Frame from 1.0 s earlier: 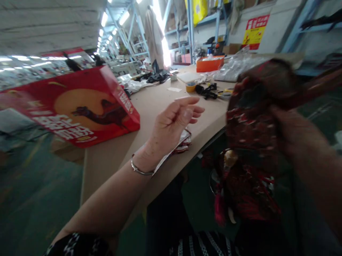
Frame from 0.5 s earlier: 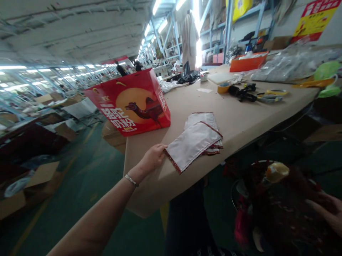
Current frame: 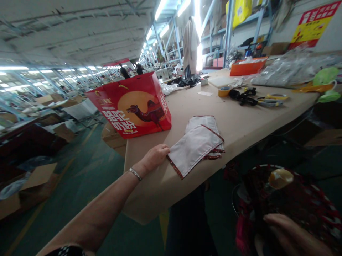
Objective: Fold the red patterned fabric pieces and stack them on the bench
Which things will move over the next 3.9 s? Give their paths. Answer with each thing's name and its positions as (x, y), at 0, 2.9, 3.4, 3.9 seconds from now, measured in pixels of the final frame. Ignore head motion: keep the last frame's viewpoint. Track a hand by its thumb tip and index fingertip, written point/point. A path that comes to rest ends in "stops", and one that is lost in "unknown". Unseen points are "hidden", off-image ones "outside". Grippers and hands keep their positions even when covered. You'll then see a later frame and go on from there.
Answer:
red patterned fabric piece with white lining: (283, 213) outside stops
red patterned fabric piece with white lining: (193, 148) (263, 188) (272, 180) (260, 169)
left hand: (166, 153)/(169, 156) (258, 185)/(256, 189) (262, 162)/(263, 163) (253, 158)/(245, 157)
right hand: (266, 232)/(255, 221) (265, 186)/(266, 193) (276, 175)/(269, 177) (282, 173)/(273, 175)

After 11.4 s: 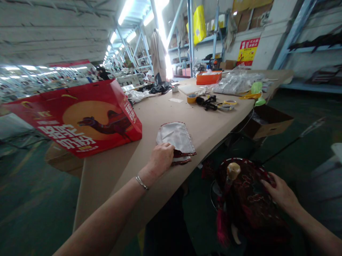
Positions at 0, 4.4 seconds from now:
red patterned fabric piece with white lining: (176, 139) (254, 199)
left hand: (173, 150)/(174, 153) (171, 160)/(174, 162)
right hand: (262, 178)/(263, 176) (258, 191)/(256, 187)

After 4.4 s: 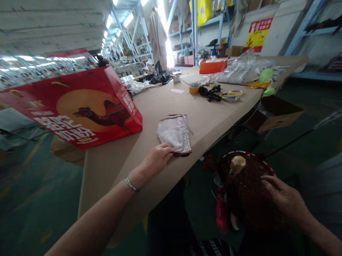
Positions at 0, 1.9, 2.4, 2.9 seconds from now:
red patterned fabric piece with white lining: (255, 192) hidden hidden (261, 183)

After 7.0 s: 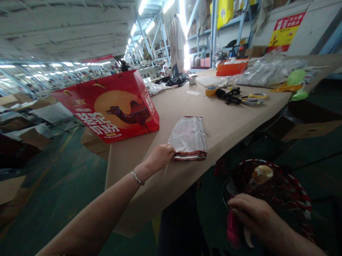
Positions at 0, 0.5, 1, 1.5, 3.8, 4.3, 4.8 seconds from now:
red patterned fabric piece with white lining: (189, 137) (188, 131) (185, 129) (192, 146) (255, 161) (264, 182) (274, 208)
left hand: (173, 152)/(175, 156) (170, 144)/(173, 147) (171, 132)/(170, 134) (184, 146)/(182, 145) (255, 165)/(259, 166) (174, 154)/(177, 151) (171, 152)/(173, 154)
right hand: (233, 210)/(227, 210) (180, 144)/(180, 143) (191, 131)/(185, 127) (209, 156)/(208, 148) (270, 178)/(254, 161) unknown

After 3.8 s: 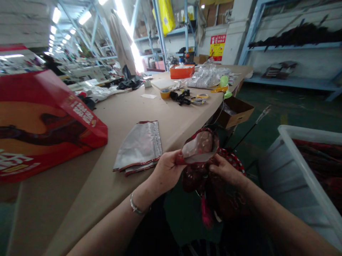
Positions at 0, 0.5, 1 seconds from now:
red patterned fabric piece with white lining: (200, 155) (208, 172) (216, 190)
left hand: (192, 161)/(197, 161) (121, 171)/(127, 166) (122, 169)/(125, 170)

